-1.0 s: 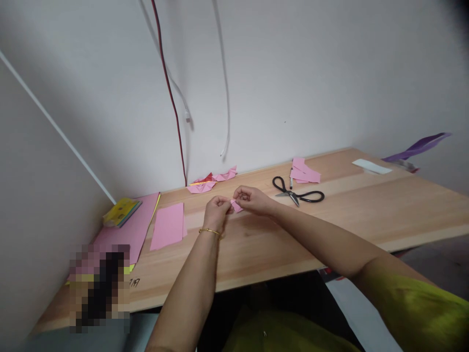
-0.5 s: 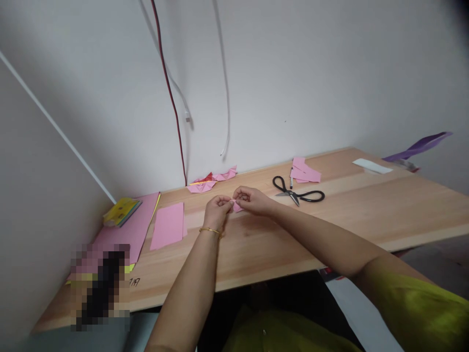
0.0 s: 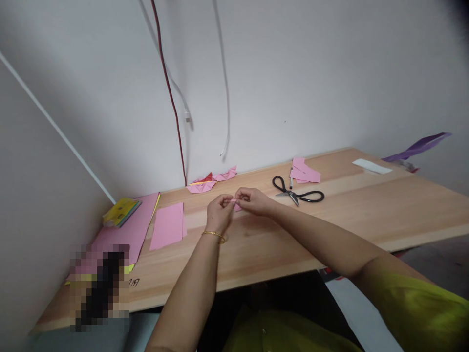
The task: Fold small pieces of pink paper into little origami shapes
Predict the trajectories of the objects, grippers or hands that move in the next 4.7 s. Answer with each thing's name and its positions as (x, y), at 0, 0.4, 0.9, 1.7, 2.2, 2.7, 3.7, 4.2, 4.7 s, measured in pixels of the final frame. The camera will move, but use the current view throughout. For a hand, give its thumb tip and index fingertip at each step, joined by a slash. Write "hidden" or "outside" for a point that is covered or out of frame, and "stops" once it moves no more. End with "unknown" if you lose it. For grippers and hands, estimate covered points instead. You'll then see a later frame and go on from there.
right hand: (236, 202)/(238, 203) (236, 202)/(238, 203) (237, 200)/(238, 201) (237, 201)/(237, 203) (238, 201)/(239, 202) (238, 204)/(239, 205) (240, 191)/(238, 198) (236, 201)/(242, 206) (235, 200)/(242, 205)

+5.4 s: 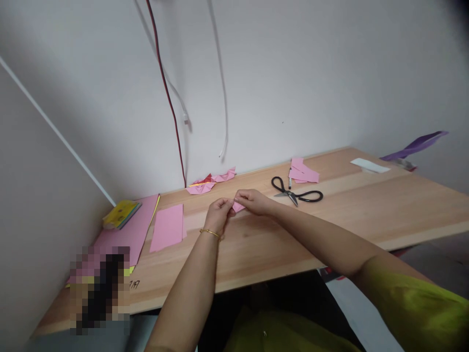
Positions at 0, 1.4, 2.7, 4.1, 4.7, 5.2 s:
folded pink origami piece: (237, 206) (233, 199) (237, 208) (232, 208) (229, 199) (231, 200)

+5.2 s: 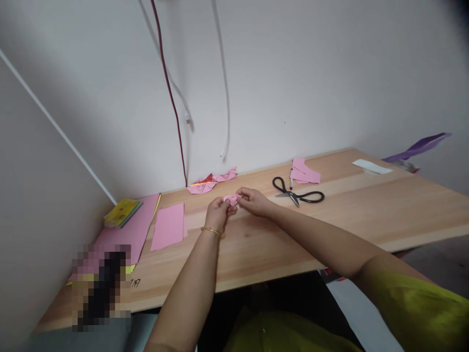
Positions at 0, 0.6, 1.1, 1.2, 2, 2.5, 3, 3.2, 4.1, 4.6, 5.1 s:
folded pink origami piece: (232, 199) (231, 199) (228, 196) (227, 196) (228, 195) (236, 197) (234, 197) (235, 196) (218, 195) (219, 194) (226, 197)
white pen with black tip: (292, 180) (292, 180) (292, 180) (292, 180) (292, 180) (292, 180) (292, 180) (292, 180) hidden hidden (255, 177)
left hand: (233, 199)/(231, 201) (231, 202)/(229, 203) (225, 198)/(221, 200) (225, 198)/(220, 201) (224, 198)/(218, 200) (231, 199)/(226, 201) (219, 194)/(216, 198) (215, 192)/(216, 195) (221, 195)/(215, 197) (223, 196)/(217, 195) (229, 198)/(224, 199)
right hand: (237, 200)/(236, 200) (240, 194)/(238, 195) (239, 194)/(241, 196) (237, 198)/(237, 195) (243, 186)/(242, 190) (236, 199)/(236, 198) (236, 198)/(237, 197) (237, 197)/(238, 196) (267, 177)/(269, 175) (281, 177)/(280, 175) (260, 172)/(246, 171)

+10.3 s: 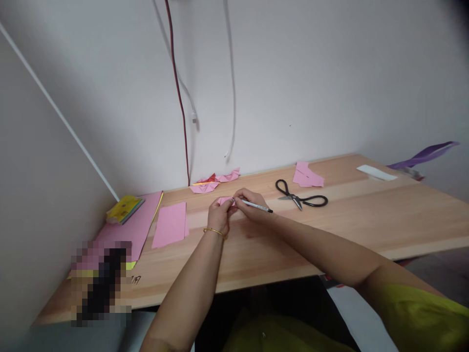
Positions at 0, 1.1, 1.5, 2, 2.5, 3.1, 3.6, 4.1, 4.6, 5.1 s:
folded pink origami piece: (226, 200) (226, 201) (227, 197) (229, 199) (237, 200) (235, 197) (234, 197) (233, 200) (229, 181) (225, 180)
white pen with black tip: (254, 204) (254, 204) (266, 194) (277, 196) (291, 197) stops
left hand: (234, 199)/(231, 199) (233, 199)/(230, 198) (229, 199)/(224, 198) (231, 199)/(225, 198) (229, 196)/(227, 196) (220, 192)/(220, 199) (220, 193)/(222, 195) (224, 193)/(227, 195) (223, 193)/(226, 195) (229, 194)/(234, 199)
right hand: (237, 200)/(235, 200) (237, 199)/(234, 199) (265, 190)/(258, 188) (263, 184)/(258, 183) (242, 198)/(241, 197) (246, 193)/(245, 192) (250, 187)/(250, 186) (240, 196)/(240, 198) (235, 179)/(235, 179) (231, 176)/(233, 177)

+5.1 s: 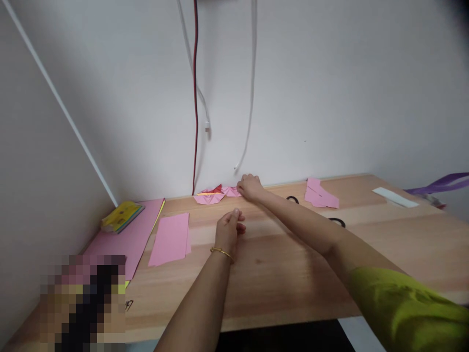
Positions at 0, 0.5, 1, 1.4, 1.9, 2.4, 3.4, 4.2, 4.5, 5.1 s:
white pen with black tip: (309, 220) (309, 220) (309, 220) (309, 220) (309, 220) (292, 212) (320, 207) stops
black-handled scissors: (314, 212) (314, 212) (314, 212) (314, 212) (314, 212) (326, 216) (332, 213) stops
small pink paper sheet: (171, 239) (171, 239) (171, 239) (171, 239) (171, 239) (171, 239) (171, 239) (171, 239) (174, 235) (215, 221)
left hand: (238, 209)/(242, 214) (240, 210)/(244, 216) (242, 210)/(245, 218) (242, 211)/(245, 219) (241, 212)/(243, 218) (239, 211)/(240, 217) (179, 245)/(172, 235) (171, 249)/(169, 251) (172, 247)/(169, 251) (200, 225)/(203, 216)
right hand: (238, 188)/(239, 189) (239, 187)/(241, 188) (249, 183)/(250, 182) (248, 187)/(251, 184) (247, 199)/(248, 196) (287, 213)/(286, 202) (256, 225)/(254, 208) (254, 230)/(250, 218) (254, 230)/(250, 218) (256, 217)/(250, 202)

